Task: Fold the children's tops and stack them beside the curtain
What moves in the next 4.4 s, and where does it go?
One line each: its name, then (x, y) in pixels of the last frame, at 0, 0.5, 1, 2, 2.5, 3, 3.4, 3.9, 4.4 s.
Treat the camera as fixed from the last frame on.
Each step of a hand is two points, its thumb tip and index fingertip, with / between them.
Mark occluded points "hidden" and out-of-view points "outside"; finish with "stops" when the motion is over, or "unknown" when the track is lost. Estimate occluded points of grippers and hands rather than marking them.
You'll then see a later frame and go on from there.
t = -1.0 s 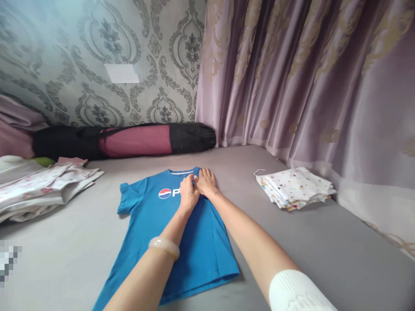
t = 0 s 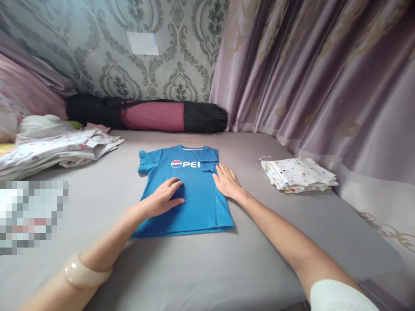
left hand: (183, 199)/(184, 184) (176, 206)/(176, 190) (173, 207)/(174, 191) (151, 193)/(155, 186) (146, 194)/(147, 190) (146, 193)/(144, 189) (147, 194)/(146, 189) (146, 191)/(145, 189) (146, 193)/(148, 192)
right hand: (214, 175)/(217, 167) (206, 200)/(212, 183) (200, 207)/(202, 188) (200, 161)/(208, 154) (192, 158)/(198, 152) (173, 154)/(178, 148) (168, 155)/(171, 151) (133, 165)/(144, 159) (144, 161)/(143, 161)

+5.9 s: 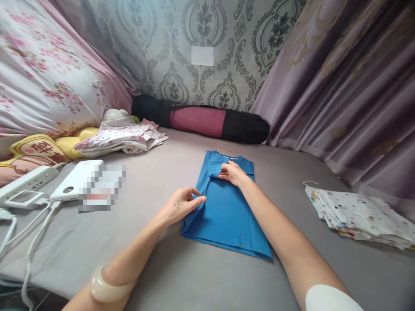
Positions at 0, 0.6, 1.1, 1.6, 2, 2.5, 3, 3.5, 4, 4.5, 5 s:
left hand: (205, 197)/(201, 199) (206, 206)/(208, 195) (210, 211)/(209, 193) (210, 209)/(210, 194) (200, 197)/(203, 186) (199, 196)/(202, 188) stops
right hand: (220, 168)/(223, 164) (206, 168)/(205, 162) (201, 159)/(205, 154) (202, 158)/(204, 152) (226, 155)/(222, 153) (229, 162)/(228, 163) (226, 159)/(226, 159) (214, 161)/(211, 155) (205, 159)/(206, 156) (203, 160)/(210, 155) (202, 161)/(209, 157)

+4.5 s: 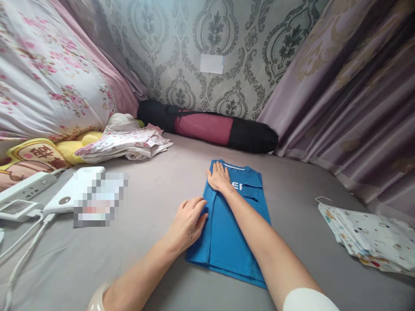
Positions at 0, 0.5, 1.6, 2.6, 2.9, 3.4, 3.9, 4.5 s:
left hand: (205, 213)/(209, 204) (205, 214)/(209, 205) (199, 206)/(202, 202) (192, 201)/(195, 198) (198, 206)/(200, 201) (212, 223)/(214, 217) (212, 230)/(214, 223) (209, 265)/(211, 250)
right hand: (208, 170)/(215, 164) (207, 171)/(214, 166) (205, 181)/(211, 173) (191, 225)/(198, 203) (196, 235)/(203, 210) (264, 250)/(265, 227) (261, 275)/(258, 244) (276, 288)/(264, 265)

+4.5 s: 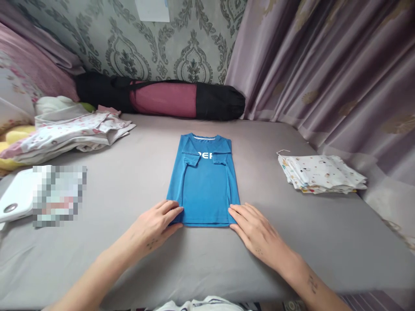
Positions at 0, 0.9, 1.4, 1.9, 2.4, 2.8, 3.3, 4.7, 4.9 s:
left hand: (181, 223)/(183, 212) (176, 202)/(179, 196) (174, 193)/(173, 192) (169, 190)/(170, 182) (200, 217)/(204, 194) (197, 214)/(205, 194) (191, 201)/(198, 187) (182, 197)/(187, 181) (184, 201)/(187, 189)
right hand: (234, 224)/(227, 212) (240, 214)/(228, 202) (236, 196)/(232, 192) (240, 193)/(238, 188) (206, 219)/(203, 194) (204, 218)/(202, 193) (210, 214)/(208, 192) (222, 203)/(220, 184) (223, 202)/(220, 183)

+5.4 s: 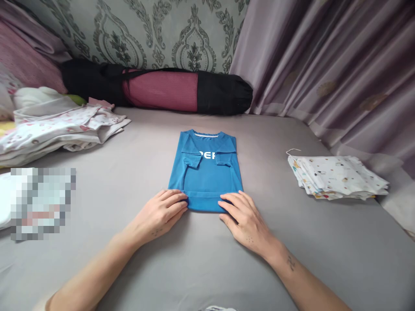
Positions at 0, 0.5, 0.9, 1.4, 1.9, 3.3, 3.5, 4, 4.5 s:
blue Pepsi children's T-shirt: (206, 172) (208, 169) (208, 170) (207, 192) (207, 193) (208, 169) stops
left hand: (183, 210)/(190, 207) (183, 205)/(187, 197) (168, 200)/(185, 189) (153, 227)/(183, 218) (170, 205)/(169, 207) (181, 151)/(181, 154) (181, 151)/(179, 151) (186, 152)/(181, 148) (205, 166)/(202, 154)
right hand: (223, 214)/(217, 205) (242, 205)/(225, 194) (247, 205)/(227, 190) (264, 232)/(234, 218) (249, 212)/(243, 209) (238, 154)/(236, 155) (238, 154)/(238, 155) (236, 153)/(237, 151) (210, 165)/(212, 152)

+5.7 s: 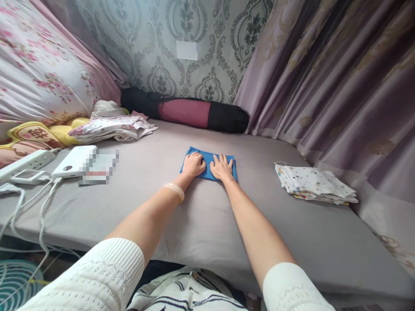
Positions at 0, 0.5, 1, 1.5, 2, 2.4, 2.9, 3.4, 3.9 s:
left hand: (204, 161)/(205, 161) (207, 161)/(204, 154) (204, 158)/(205, 153) (205, 158)/(202, 150) (206, 158)/(203, 152) (203, 157)/(198, 151) (202, 158)/(197, 151) (196, 157)/(195, 151) (200, 160)/(195, 153)
right hand: (212, 162)/(214, 155) (213, 162)/(215, 155) (206, 160)/(207, 154) (210, 159)/(212, 153) (212, 161)/(215, 155) (219, 161)/(223, 155) (220, 162)/(223, 157) (224, 161)/(228, 157) (223, 165)/(230, 160)

